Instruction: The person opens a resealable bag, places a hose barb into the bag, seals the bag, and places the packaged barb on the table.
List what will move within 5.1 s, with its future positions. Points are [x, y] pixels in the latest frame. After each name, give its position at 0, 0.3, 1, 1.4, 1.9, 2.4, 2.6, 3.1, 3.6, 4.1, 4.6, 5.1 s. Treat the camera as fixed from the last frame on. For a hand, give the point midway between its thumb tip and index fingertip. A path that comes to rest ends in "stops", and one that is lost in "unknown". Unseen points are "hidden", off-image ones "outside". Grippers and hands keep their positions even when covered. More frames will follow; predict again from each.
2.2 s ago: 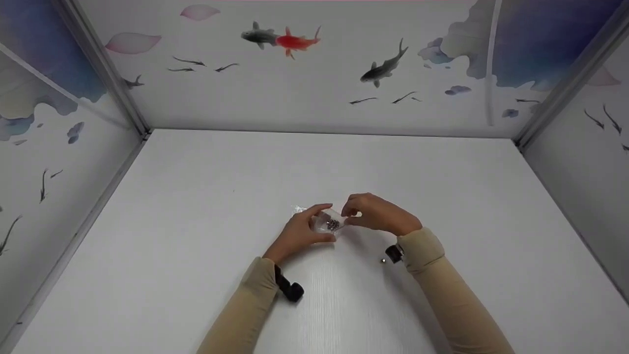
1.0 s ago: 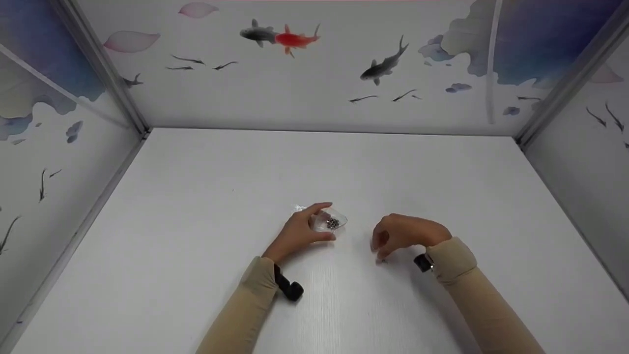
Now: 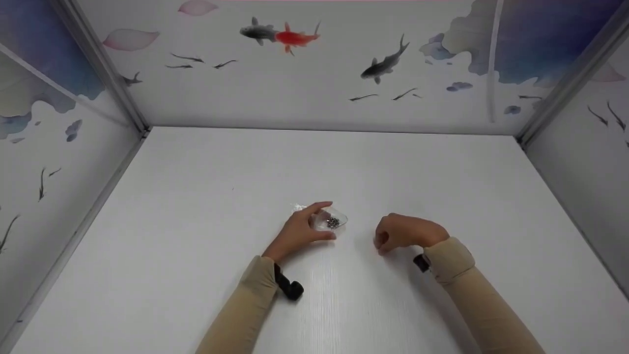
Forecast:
left hand: [338, 220] [338, 220] [338, 221] [338, 221] [339, 220] [338, 220] [339, 221] [338, 221] [339, 221] [338, 215] [331, 205] [334, 209]
right hand: [385, 252] [385, 250] [376, 239] [367, 230] [355, 223] [346, 220] [343, 220] [341, 218] [340, 218] [342, 219] [346, 234] [341, 239]

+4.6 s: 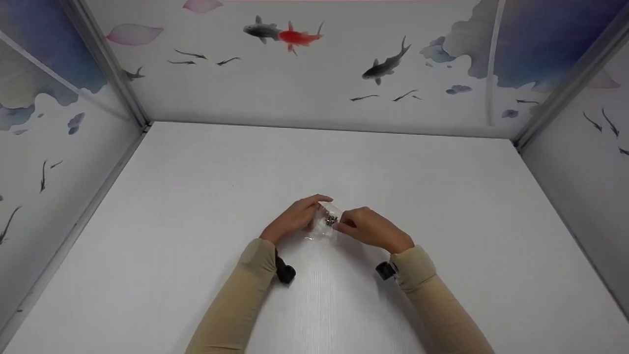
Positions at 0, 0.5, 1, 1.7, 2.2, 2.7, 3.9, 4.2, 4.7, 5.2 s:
clear resealable bag with metal fittings: [324, 222] [323, 225] [321, 231] [333, 222] [341, 214] stops
left hand: [330, 204] [333, 207] [327, 205] [327, 196] [331, 192] [332, 189] [337, 192] [338, 193] stops
right hand: [344, 232] [339, 237] [347, 228] [361, 202] [369, 190] [369, 194] [364, 194] [364, 196] [363, 196] [358, 198]

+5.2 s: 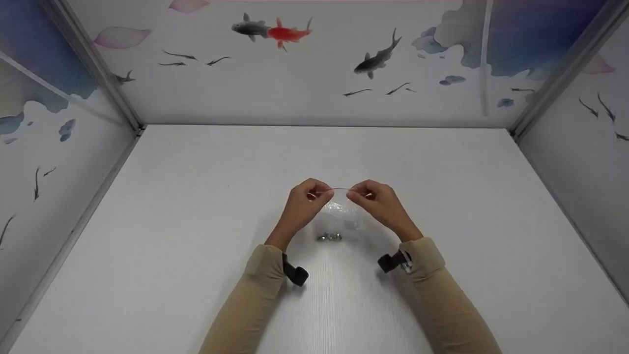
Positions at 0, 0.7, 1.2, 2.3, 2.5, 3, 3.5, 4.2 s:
left hand: [337, 192] [337, 194] [339, 196] [338, 194] [333, 192] [326, 191] [324, 179] [323, 179]
right hand: [353, 194] [351, 196] [348, 198] [349, 197] [353, 195] [358, 195] [358, 186] [359, 181]

